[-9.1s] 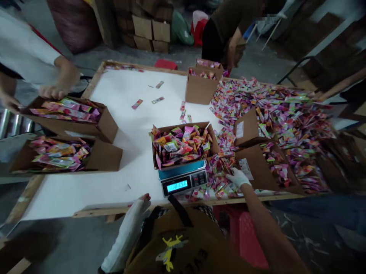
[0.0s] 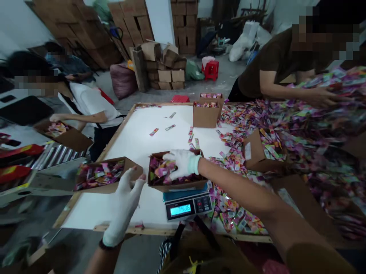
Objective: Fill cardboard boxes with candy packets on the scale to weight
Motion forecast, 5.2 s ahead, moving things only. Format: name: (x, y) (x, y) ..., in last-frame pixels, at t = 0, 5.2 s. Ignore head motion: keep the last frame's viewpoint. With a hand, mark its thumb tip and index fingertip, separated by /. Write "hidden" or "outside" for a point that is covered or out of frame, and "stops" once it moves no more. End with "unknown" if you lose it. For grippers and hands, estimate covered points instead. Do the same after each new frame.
open cardboard box of candy packets: (306, 205) (196, 164)
right hand: (171, 177)/(166, 159) (228, 179)/(225, 166)

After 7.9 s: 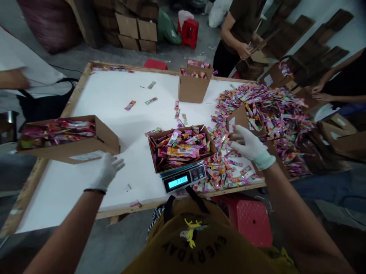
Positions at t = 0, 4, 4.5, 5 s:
open cardboard box of candy packets: (69, 139) (81, 131) stops
handful of pink, orange and green candy packets: hidden (221, 164) (226, 156) (206, 132)
left hand: (112, 154)/(115, 155) (125, 154)/(134, 155) (129, 157)/(134, 158) (132, 153)/(136, 155)

